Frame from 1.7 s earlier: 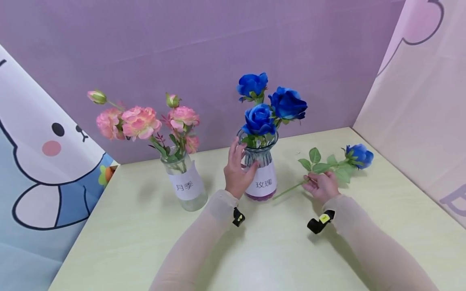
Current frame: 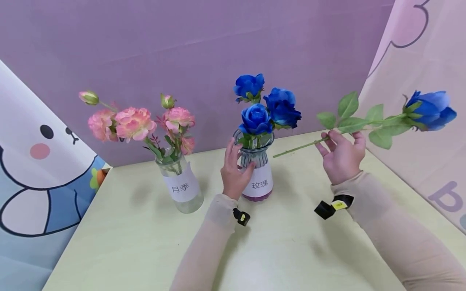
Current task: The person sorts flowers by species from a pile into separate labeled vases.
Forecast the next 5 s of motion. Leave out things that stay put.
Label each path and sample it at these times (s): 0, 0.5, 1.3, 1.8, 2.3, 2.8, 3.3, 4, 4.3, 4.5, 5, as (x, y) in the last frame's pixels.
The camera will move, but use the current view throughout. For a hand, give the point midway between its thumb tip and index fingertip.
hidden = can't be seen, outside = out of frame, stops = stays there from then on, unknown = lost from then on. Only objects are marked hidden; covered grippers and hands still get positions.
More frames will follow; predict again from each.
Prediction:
blue rose with leafy stem: (374, 124) (390, 103) (349, 76) (331, 66) (304, 78) (292, 83) (288, 79) (271, 97) (272, 99) (293, 104) hidden
right hand: (338, 128) (347, 109) (308, 95) (291, 100) (275, 115) (271, 120) (271, 116) (263, 140) (265, 143) (279, 125) unknown

